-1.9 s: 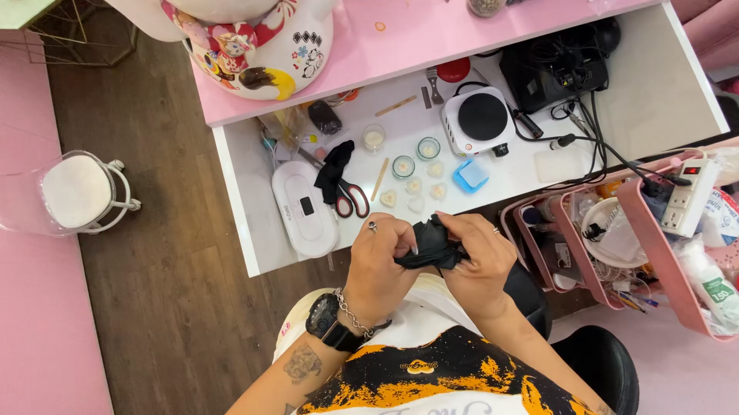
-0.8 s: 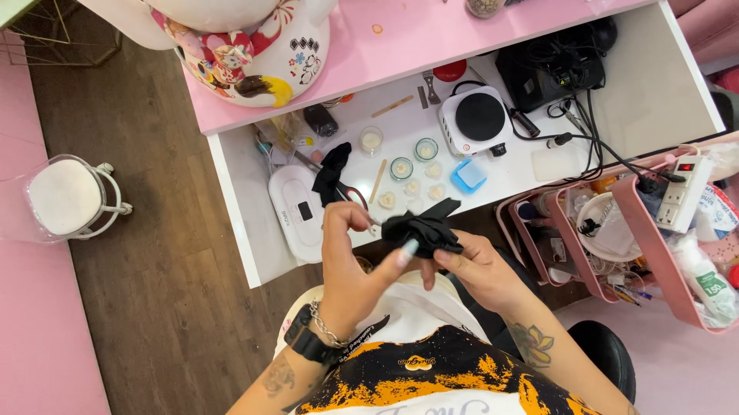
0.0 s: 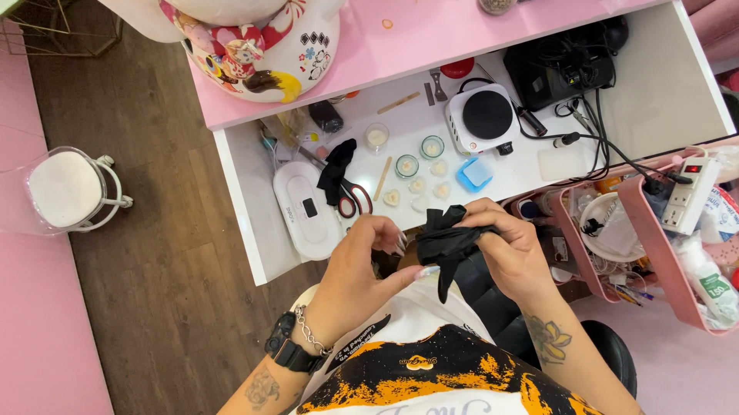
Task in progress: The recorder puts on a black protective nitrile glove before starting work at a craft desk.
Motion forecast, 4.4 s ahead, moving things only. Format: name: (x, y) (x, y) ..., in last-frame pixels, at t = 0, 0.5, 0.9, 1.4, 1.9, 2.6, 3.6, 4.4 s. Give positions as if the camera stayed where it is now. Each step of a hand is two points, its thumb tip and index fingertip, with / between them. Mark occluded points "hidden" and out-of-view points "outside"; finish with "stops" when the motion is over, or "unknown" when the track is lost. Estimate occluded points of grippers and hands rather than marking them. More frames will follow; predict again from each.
black nitrile glove: (447, 242) (450, 244) (462, 257) (450, 243) (446, 238) (460, 245) (437, 252) (444, 269)
left hand: (420, 272)/(395, 238) (438, 256)/(418, 240) (431, 255)/(417, 240) (431, 266)/(425, 240) (423, 253)/(422, 220) (446, 278)/(445, 254) (438, 273)/(414, 243) (425, 275)/(407, 245)
right hand: (477, 240)/(462, 230) (451, 260)/(453, 239) (518, 218)/(452, 245) (457, 251)/(457, 234) (447, 262)/(454, 242) (459, 228)/(473, 213) (439, 234)/(448, 213) (451, 290)/(454, 279)

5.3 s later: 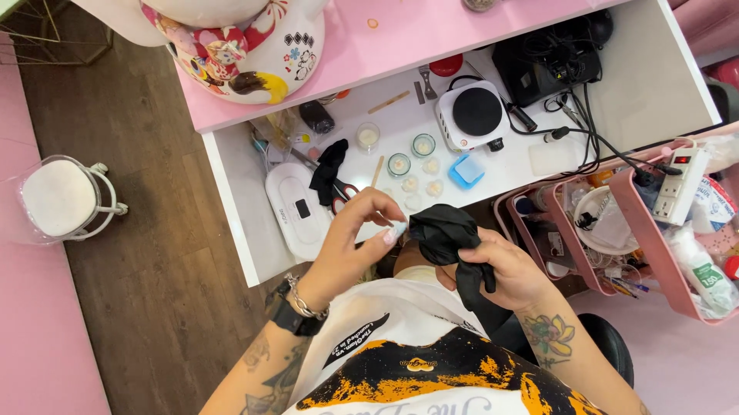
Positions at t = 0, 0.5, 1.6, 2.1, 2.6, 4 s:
black nitrile glove: (448, 240) (456, 213) (456, 244) (458, 241) (446, 237) (420, 268)
left hand: (393, 238)/(396, 219) (390, 221)/(389, 221) (440, 209)/(437, 208) (450, 188)/(448, 181) (443, 256)/(430, 214) (397, 251)/(397, 244)
right hand: (465, 252)/(428, 236) (492, 217)/(463, 204) (492, 244)/(473, 230) (454, 255)/(440, 244) (447, 224)/(441, 231) (439, 250)/(411, 252)

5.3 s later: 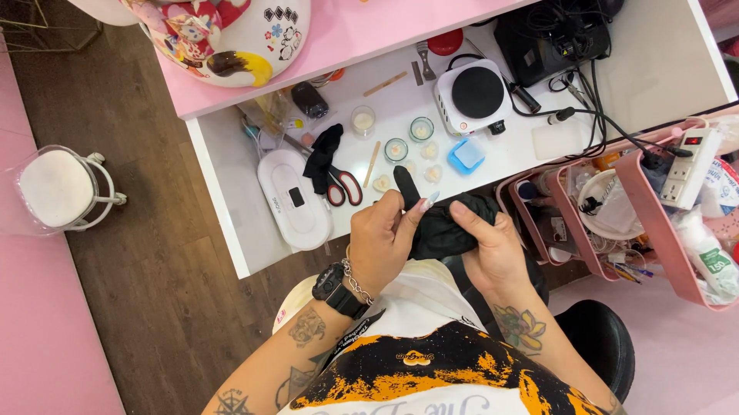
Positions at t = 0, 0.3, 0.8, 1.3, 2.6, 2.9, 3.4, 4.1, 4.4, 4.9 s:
black nitrile glove: (446, 227) (444, 233) (449, 258) (455, 259) (435, 202) (439, 207) (438, 201) (455, 161) (448, 175) (434, 158)
left hand: (424, 204)/(400, 219) (429, 211)/(402, 229) (433, 223)/(423, 223) (426, 237)/(433, 222) (395, 189)/(383, 183) (320, 167)/(324, 169) (403, 202)/(410, 178) (377, 165)/(383, 158) (427, 164)/(425, 127) (393, 162)/(389, 160)
right hand: (458, 207)/(452, 196) (473, 200)/(445, 191) (466, 246)/(437, 232) (473, 235)/(448, 226) (436, 180)/(423, 182) (457, 182)/(441, 178) (426, 193)/(422, 199) (452, 161)/(441, 163) (465, 140)/(450, 156) (502, 116)/(491, 121)

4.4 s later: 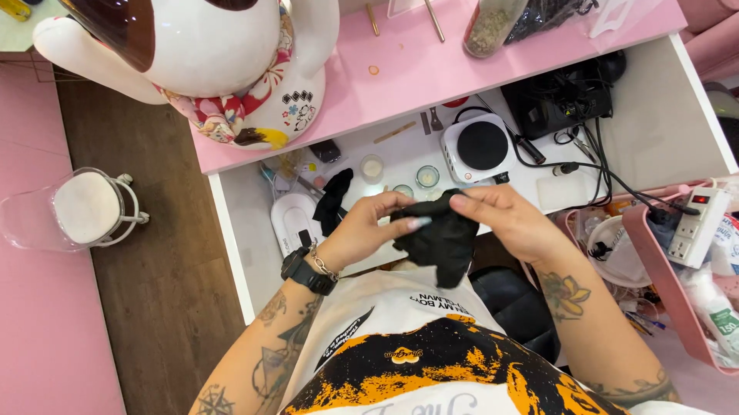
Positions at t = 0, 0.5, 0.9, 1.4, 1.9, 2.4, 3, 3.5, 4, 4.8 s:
black nitrile glove: (440, 236) (429, 216) (419, 229) (413, 198) (397, 237) (390, 198) (393, 206) (387, 197) (401, 196) (403, 201)
left hand: (419, 229)/(419, 192) (391, 216)/(387, 213) (421, 228)/(434, 206) (397, 265)/(407, 251) (387, 259)/(382, 254) (390, 220)/(410, 202) (372, 225)/(372, 221) (388, 211)/(401, 203) (384, 193)/(415, 179) (398, 185)/(423, 191)
right hand: (459, 203)/(445, 215) (494, 182)/(484, 186) (437, 241)/(436, 237) (427, 262)/(403, 239) (415, 292)/(403, 280) (408, 269)/(396, 257) (396, 259)/(389, 251) (401, 264)/(395, 253) (398, 254)/(402, 244) (393, 245)/(395, 249)

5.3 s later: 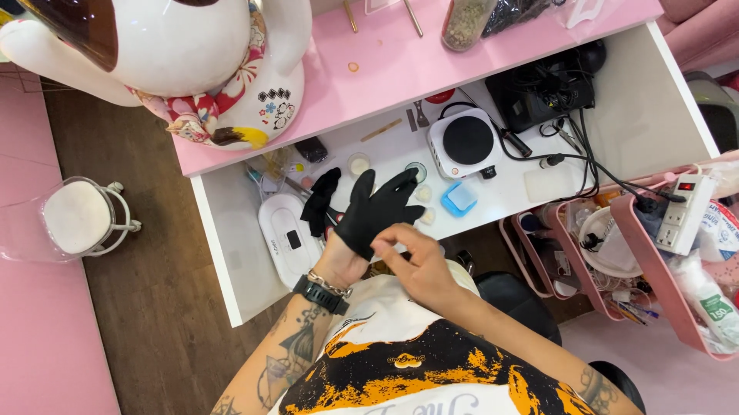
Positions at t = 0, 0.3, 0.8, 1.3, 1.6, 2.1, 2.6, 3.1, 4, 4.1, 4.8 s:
black nitrile glove: (376, 211) (372, 260) (370, 253) (384, 249) (375, 208) (356, 194) (365, 197) (358, 193) (356, 196) (352, 201) (356, 204)
left hand: (365, 190)/(399, 180) (348, 246)/(369, 216) (366, 196)/(430, 201) (377, 202)/(439, 198) (349, 190)/(383, 171) (349, 189)/(368, 176) (362, 183)/(369, 164) (357, 155)/(364, 135) (316, 217)/(324, 198) (315, 220)/(324, 200) (311, 232)/(319, 212)
right hand: (377, 248)/(377, 245) (417, 237)/(411, 233) (422, 221)/(417, 226) (446, 208)/(445, 219) (478, 178)/(479, 187) (363, 247)/(368, 233) (368, 249)/(374, 250) (367, 277)/(368, 273) (372, 235)/(377, 231) (375, 240)/(377, 234) (357, 215)/(364, 215)

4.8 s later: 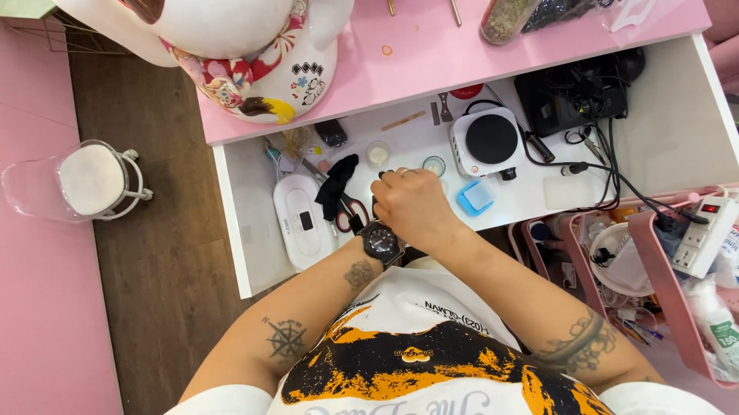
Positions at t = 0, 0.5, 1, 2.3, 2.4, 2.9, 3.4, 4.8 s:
black nitrile glove: (379, 190) (366, 193) (386, 183) (321, 222) (305, 247) (303, 278) (337, 240) (376, 246)
black nitrile glove: (336, 184) (336, 184) (336, 184) (336, 184) (336, 184) (337, 196) (412, 217) (444, 205)
left hand: (329, 214)/(338, 196) (329, 216)/(338, 198) (328, 221)/(338, 203) (315, 193)/(336, 179) (301, 214)/(326, 203) (301, 244)/(318, 233) (352, 182)/(386, 198) (416, 219)/(420, 208)
right hand: (382, 200)/(389, 201) (390, 221)/(397, 216) (360, 216)/(371, 219) (382, 225)/(379, 232) (378, 203)/(371, 204) (338, 195)/(336, 195) (452, 197)/(457, 210) (451, 214)/(455, 215)

